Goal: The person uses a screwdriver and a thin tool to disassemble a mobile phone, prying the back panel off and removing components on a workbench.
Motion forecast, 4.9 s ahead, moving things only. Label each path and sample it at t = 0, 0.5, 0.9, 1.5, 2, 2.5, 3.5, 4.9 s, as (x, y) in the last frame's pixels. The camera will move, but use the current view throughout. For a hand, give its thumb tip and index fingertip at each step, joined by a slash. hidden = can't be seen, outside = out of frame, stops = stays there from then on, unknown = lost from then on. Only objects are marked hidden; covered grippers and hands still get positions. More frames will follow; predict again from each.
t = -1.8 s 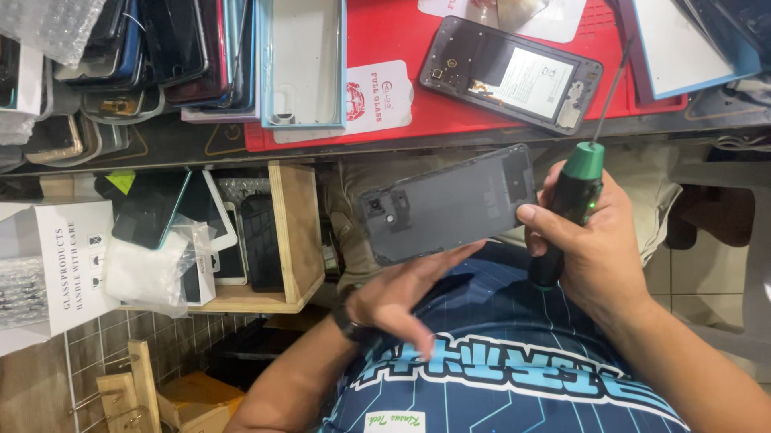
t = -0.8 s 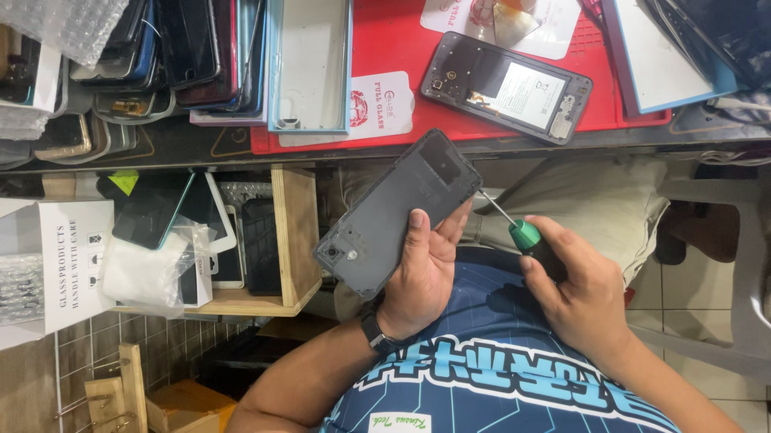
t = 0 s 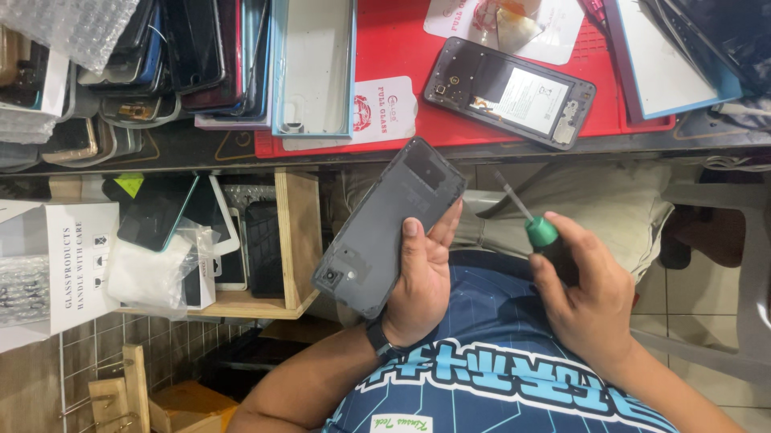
dark gray phone back panel: (389, 226) (383, 219) (385, 219) (388, 219) (390, 221) (394, 223) (387, 236) (367, 233)
green and black electric screwdriver: (542, 233) (506, 237) (506, 234) (509, 248) (505, 247) (507, 247) (516, 244) (523, 242)
left hand: (411, 220)/(433, 181) (403, 213)/(417, 174) (406, 213)/(425, 179) (409, 216)/(432, 179) (412, 215)/(427, 176) (415, 217)/(440, 184) (409, 229)/(430, 197) (379, 254)/(393, 228)
right hand: (535, 255)/(552, 214) (516, 279)/(518, 213) (516, 277)/(518, 214) (511, 274)/(511, 228) (508, 271)/(510, 229) (509, 272)/(513, 233) (516, 268)/(522, 231) (523, 264)/(529, 228)

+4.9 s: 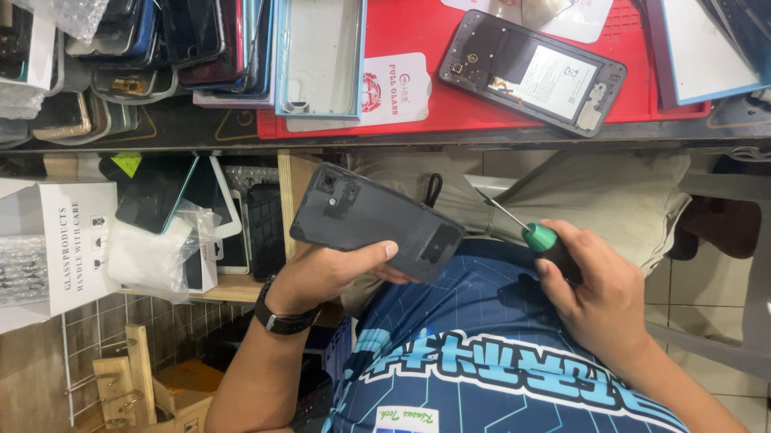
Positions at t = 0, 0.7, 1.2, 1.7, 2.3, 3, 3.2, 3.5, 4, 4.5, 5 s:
dark gray phone back panel: (376, 224) (434, 169) (384, 155) (385, 158) (401, 163) (425, 182) (433, 185) (424, 184) (423, 172) (425, 173) (425, 180)
green and black electric screwdriver: (540, 238) (498, 245) (512, 243) (518, 243) (513, 248) (516, 252) (525, 248) (534, 238) (502, 261) (503, 260) (509, 254)
left hand: (389, 246)/(403, 219) (446, 230)/(469, 221) (419, 203)/(435, 173) (427, 209)/(441, 180) (420, 221)/(448, 200) (411, 241)/(433, 231) (408, 236)/(426, 227) (397, 238)/(415, 226) (411, 226)/(429, 215) (408, 229)/(427, 218) (410, 234)/(427, 225)
right hand: (537, 261)/(546, 224) (509, 275)/(503, 227) (513, 273)/(521, 228) (518, 270)/(527, 230) (516, 276)/(523, 236) (516, 277)/(521, 234) (524, 274)/(531, 233) (533, 262)/(542, 228) (509, 286)/(507, 246) (507, 286)/(508, 247) (512, 281)/(513, 242)

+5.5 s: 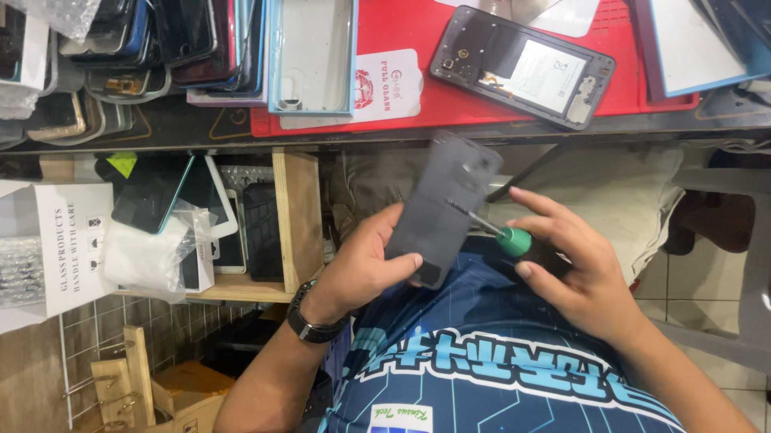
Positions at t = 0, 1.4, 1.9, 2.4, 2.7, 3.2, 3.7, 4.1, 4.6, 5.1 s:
dark gray phone back panel: (442, 209) (425, 222) (454, 256) (485, 269) (498, 291) (499, 297) (513, 279) (509, 277) (528, 278) (523, 256)
green and black electric screwdriver: (514, 241) (511, 255) (504, 256) (525, 281) (540, 334) (539, 343) (554, 326) (543, 330) (568, 335) (572, 321)
left hand: (421, 258)/(438, 226) (430, 227)/(442, 194) (455, 269)/(470, 219) (440, 272)/(436, 264) (444, 333)/(421, 319) (414, 345)/(401, 324) (476, 329)/(483, 307) (460, 320)/(443, 314) (377, 250)/(360, 256) (429, 192)/(432, 183)
right hand: (525, 269)/(521, 230) (513, 278)/(517, 232) (524, 283)/(504, 239) (537, 318)/(518, 270) (564, 368)/(541, 314) (566, 378)/(539, 320) (567, 359)/(546, 312) (566, 364)/(544, 313) (588, 370)/(557, 317) (579, 357)/(558, 300)

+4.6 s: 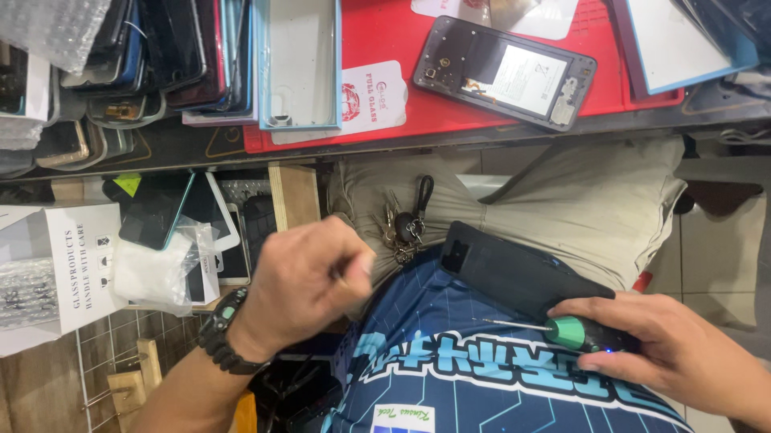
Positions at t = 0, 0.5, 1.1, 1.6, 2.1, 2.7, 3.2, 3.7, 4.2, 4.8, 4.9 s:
dark gray phone back panel: (525, 275) (519, 254) (514, 244) (439, 181) (423, 196) (423, 202) (398, 187) (418, 216) (416, 215) (406, 207) (411, 210)
green and black electric screwdriver: (567, 331) (570, 317) (562, 306) (497, 275) (537, 240) (526, 250) (504, 280) (513, 258) (509, 264) (512, 262) (515, 258)
left hand: (367, 258)/(351, 264) (421, 195)/(425, 186) (483, 185)/(463, 133) (450, 196)/(472, 167) (421, 217)/(431, 206) (418, 221)/(431, 203) (399, 205)/(408, 184) (418, 249)/(422, 198) (416, 249)/(420, 198) (412, 234)/(408, 191) (416, 240)/(412, 194)
right hand: (588, 365)/(557, 313) (579, 353)/(556, 296) (562, 340)/(546, 285) (509, 306)/(487, 260) (542, 265)/(543, 218) (531, 277)/(528, 230) (514, 303)/(505, 255) (515, 282)/(519, 239) (511, 287)/(513, 247) (514, 286)/(517, 245) (514, 281)/(520, 241)

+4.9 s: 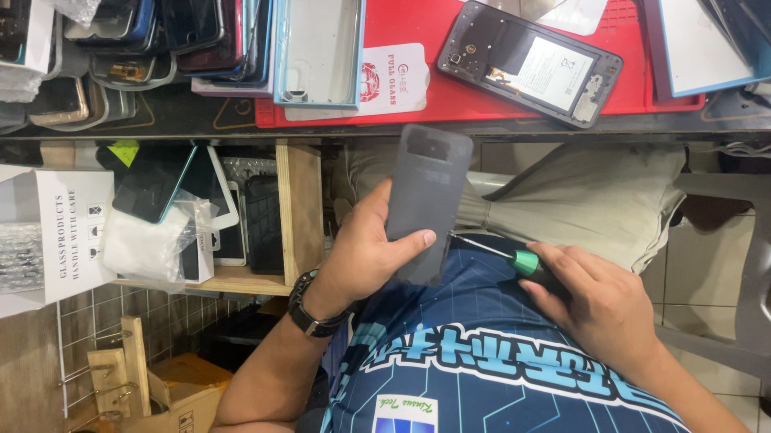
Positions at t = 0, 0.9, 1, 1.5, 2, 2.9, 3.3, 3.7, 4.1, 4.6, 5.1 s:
dark gray phone back panel: (426, 204) (431, 208) (429, 209) (428, 211) (440, 215) (410, 181) (398, 173) (397, 182) (405, 195) (386, 194) (398, 199)
green and black electric screwdriver: (525, 262) (521, 265) (523, 264) (529, 259) (533, 255) (514, 276) (521, 272) (530, 256) (529, 257) (518, 270) (534, 252)
left hand: (429, 235)/(428, 189) (433, 238)/(435, 194) (433, 238)/(435, 194) (431, 239)/(435, 195) (443, 240)/(445, 196) (424, 204)/(415, 174) (415, 195)/(410, 176) (424, 195)/(436, 180) (428, 202)/(441, 171) (415, 198)/(424, 163) (428, 204)/(441, 170)
right hand: (522, 285)/(531, 245) (519, 289)/(529, 251) (520, 287)/(529, 249) (524, 284)/(536, 243) (529, 279)/(539, 243) (516, 298)/(520, 258) (520, 296)/(527, 255) (526, 278)/(537, 243) (524, 279)/(535, 243) (518, 294)/(524, 252) (529, 274)/(540, 241)

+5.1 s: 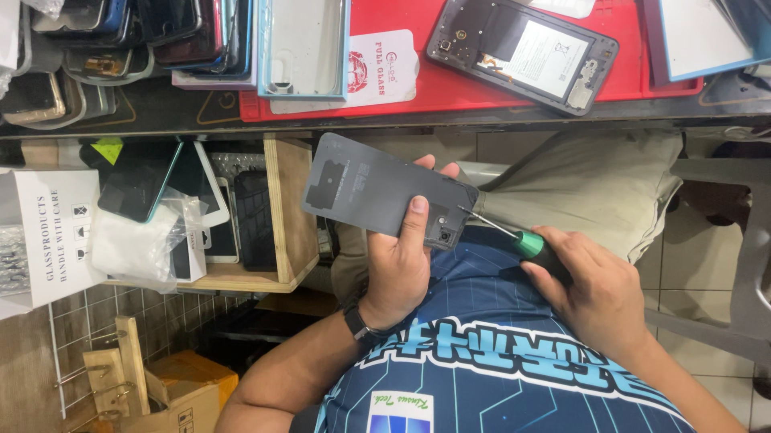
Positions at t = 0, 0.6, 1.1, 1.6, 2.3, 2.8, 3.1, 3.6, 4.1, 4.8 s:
dark gray phone back panel: (389, 192) (380, 196) (395, 193) (430, 188) (447, 197) (406, 178) (397, 176) (395, 176) (394, 178) (387, 180)
green and black electric screwdriver: (530, 243) (516, 254) (532, 251) (530, 214) (569, 205) (550, 214) (525, 226) (517, 231) (526, 224) (529, 226)
left hand: (419, 197)/(432, 162) (411, 196)/(420, 157) (406, 199)/(443, 156) (477, 234)/(477, 216) (495, 252)/(499, 228) (465, 211)/(474, 195) (456, 203)/(466, 186) (455, 201)/(464, 187) (454, 203)/(465, 190) (449, 212)/(457, 198)
right hand: (525, 266)/(535, 232) (513, 279)/(522, 238) (537, 277)/(526, 243) (539, 237)/(519, 206) (519, 235)/(548, 203) (545, 232)/(552, 196) (521, 249)/(529, 211) (514, 253)/(520, 216) (521, 245)/(532, 211) (524, 246)/(534, 215)

